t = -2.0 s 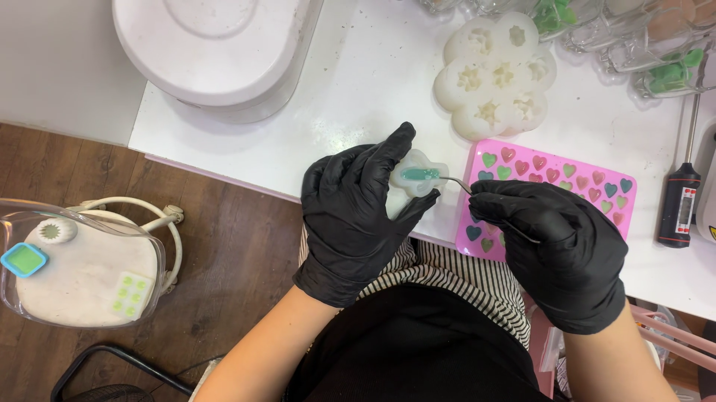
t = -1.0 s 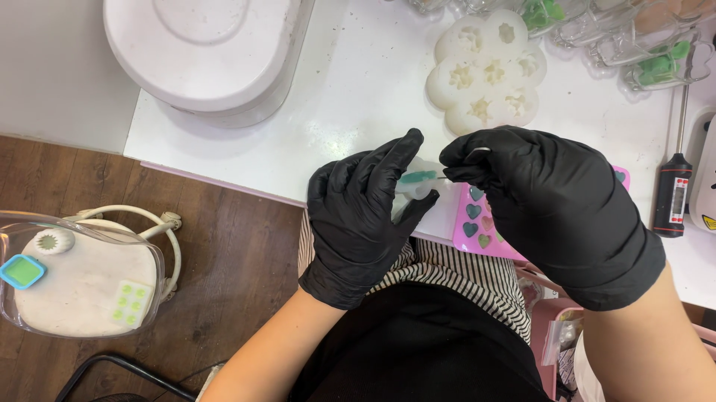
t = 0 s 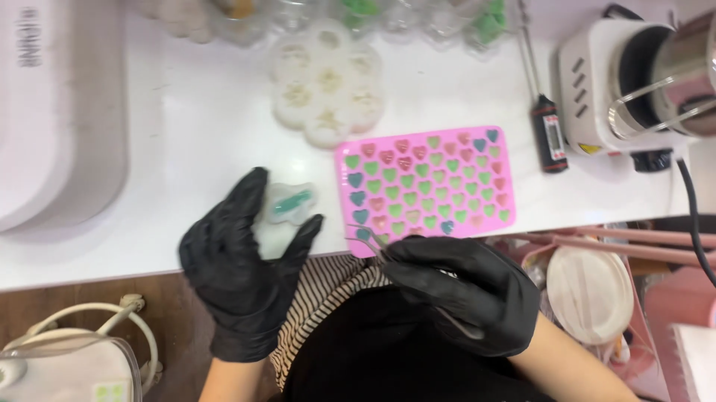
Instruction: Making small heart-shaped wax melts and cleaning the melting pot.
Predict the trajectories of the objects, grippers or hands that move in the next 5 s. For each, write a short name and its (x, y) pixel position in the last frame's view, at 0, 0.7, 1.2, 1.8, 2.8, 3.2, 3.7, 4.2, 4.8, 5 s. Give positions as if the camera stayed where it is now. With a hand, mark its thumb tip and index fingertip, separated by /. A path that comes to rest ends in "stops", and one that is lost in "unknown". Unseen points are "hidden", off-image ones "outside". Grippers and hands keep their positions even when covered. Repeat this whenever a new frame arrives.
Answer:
metal tweezers: (414, 281) (558, 268) (526, 244) (524, 250) (558, 257) (614, 210) (608, 234) stops
crumpled white tissue: hidden hidden hidden hidden hidden hidden hidden (661, 202) outside outside
left hand: (315, 218)/(259, 178) (311, 210)/(277, 190) (309, 209)/(273, 189) (309, 211)/(274, 189) (307, 213)/(272, 186) (349, 203)/(339, 170) (570, 137)/(618, 92) outside outside outside
right hand: (412, 286)/(395, 262) (527, 261)/(532, 245) (492, 243)/(497, 230) (492, 247)/(500, 232) (519, 256)/(532, 238) (608, 243)/(622, 224) (696, 252)/outside (644, 204)/(685, 184) outside outside

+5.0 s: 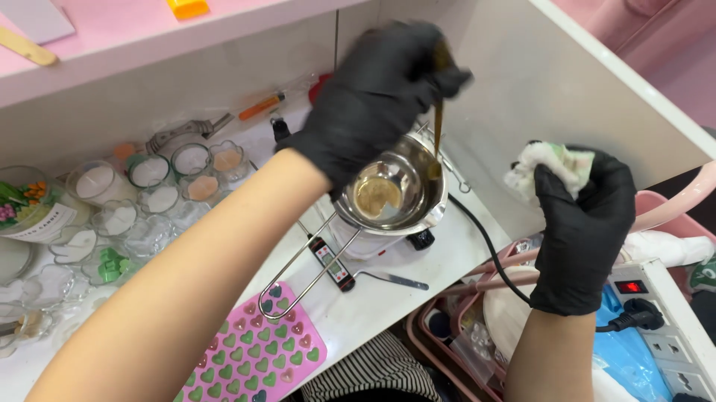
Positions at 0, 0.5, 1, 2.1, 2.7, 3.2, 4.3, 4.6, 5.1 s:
long gold spoon: (439, 114) (401, 104) (413, 169) (465, 143) (259, 208) (281, 216) (275, 213) stops
crumpled white tissue: (546, 170) (476, 162) (483, 168) (435, 175) (564, 168) (562, 185) (370, 192) (376, 181) (376, 183)
steel melting pot: (389, 184) (389, 184) (389, 184) (389, 184) (389, 184) (389, 184) (401, 179) (393, 164) (396, 157)
left hand: (463, 85)/(442, 72) (369, 55)/(360, 67) (371, 172)/(371, 172) (386, 246)/(399, 240) (240, 248)/(241, 253) (278, 223)/(263, 239) (358, 308)/(351, 292) (344, 297)/(342, 284) (347, 289)/(340, 276)
right hand: (539, 171)/(564, 158) (535, 126)/(478, 119) (473, 161)/(476, 136) (446, 167)/(413, 156) (606, 187)/(588, 137) (592, 181)/(554, 154) (387, 190)/(362, 180) (393, 176)/(362, 162) (398, 183)/(374, 169)

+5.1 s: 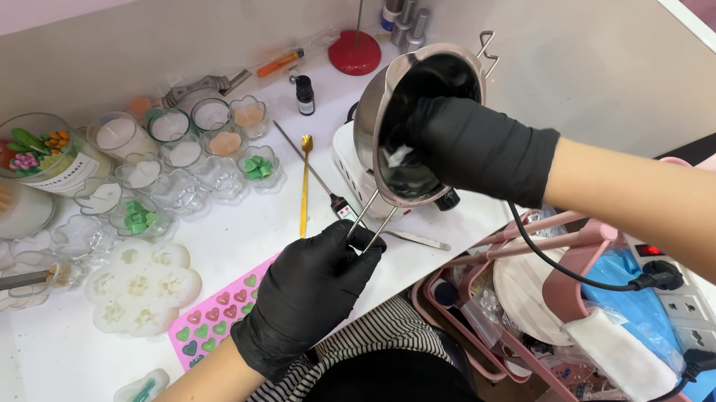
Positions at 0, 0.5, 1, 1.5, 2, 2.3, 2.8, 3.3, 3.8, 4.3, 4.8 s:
crumpled white tissue: (399, 155) (407, 173) (476, 89) (409, 83) (374, 154) (433, 158) (410, 172) (409, 177) (401, 157) (396, 147) (405, 161)
steel melting pot: (427, 125) (407, 124) (390, 117) (409, 139) (408, 139) (409, 138) (417, 136) (412, 139) (396, 127) stops
left hand: (377, 257)/(368, 245) (370, 242)/(361, 230) (373, 235)/(367, 238) (380, 221)/(378, 262) (381, 224)/(373, 267) (381, 225)/(371, 262) (388, 236)/(376, 265) (387, 238)/(375, 264) (374, 208)/(371, 244) (373, 200)/(378, 231) (377, 195)/(360, 231)
right hand: (423, 154)/(399, 141) (410, 172)/(396, 167) (485, 91)/(464, 64) (413, 98)/(401, 67) (387, 157)/(358, 142) (445, 156)/(411, 158) (426, 161)/(398, 159) (433, 168)/(398, 170) (406, 152)/(385, 153) (404, 153)/(375, 139) (402, 148)/(381, 149)

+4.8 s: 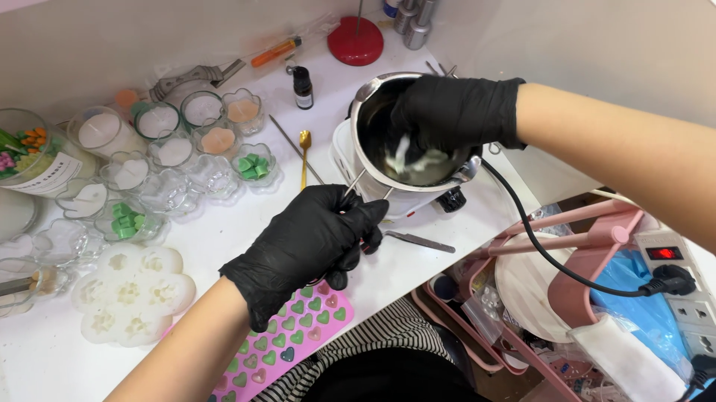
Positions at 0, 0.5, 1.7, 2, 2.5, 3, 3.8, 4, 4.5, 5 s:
crumpled white tissue: (412, 159) (450, 160) (480, 196) (505, 126) (386, 157) (393, 155) (394, 156) (390, 146) (408, 155) (380, 156)
left hand: (385, 202)/(366, 239) (385, 201)/(367, 243) (385, 202)/(371, 240) (382, 212)/(367, 254) stops
right hand: (409, 145)/(386, 145) (456, 170)/(423, 162) (509, 212)/(469, 181) (503, 154)/(489, 115) (405, 152)/(384, 150) (420, 133)/(398, 133) (378, 135)/(361, 133) (394, 127)/(378, 130) (420, 156)/(390, 137) (402, 154)/(382, 148)

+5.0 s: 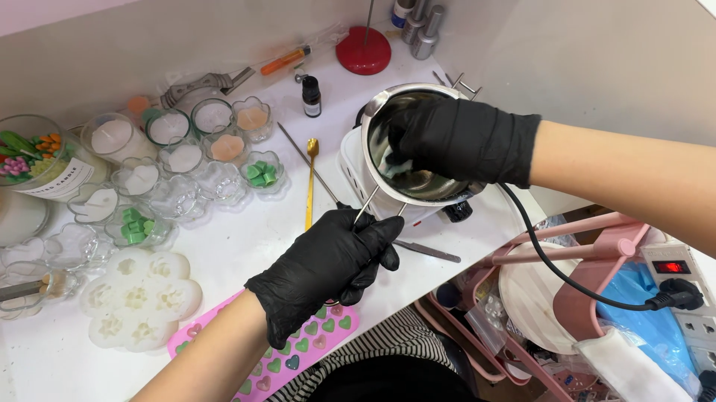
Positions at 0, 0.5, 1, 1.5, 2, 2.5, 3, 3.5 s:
crumpled white tissue: (394, 164) (392, 163) (433, 186) (450, 186) (470, 179) (460, 210) (448, 205) (480, 139)
steel melting pot: (423, 145) (422, 145) (432, 147) (451, 156) (459, 171) (456, 159) (454, 158) (456, 171)
left hand: (399, 221)/(386, 265) (398, 222)/(387, 265) (414, 236)/(399, 274) (424, 251)/(406, 262) (428, 260)/(415, 263) (425, 241)/(412, 266) (424, 240)/(408, 267) (423, 253)/(415, 271)
right hand: (415, 163)/(396, 157) (406, 155)/(387, 152) (433, 195)/(427, 176) (478, 187)/(447, 164) (488, 183)/(467, 167) (477, 211)/(463, 205) (456, 209)/(444, 198) (511, 131)/(489, 122)

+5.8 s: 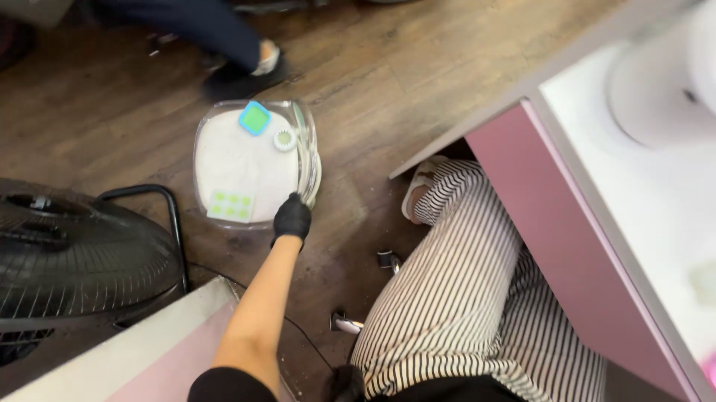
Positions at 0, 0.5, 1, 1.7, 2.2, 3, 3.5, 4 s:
white wheeled stool: (252, 164) (314, 192) hidden hidden hidden hidden hidden hidden
left hand: (301, 202)/(299, 200) (339, 248)/(323, 242) outside/(680, 373) outside outside outside outside outside

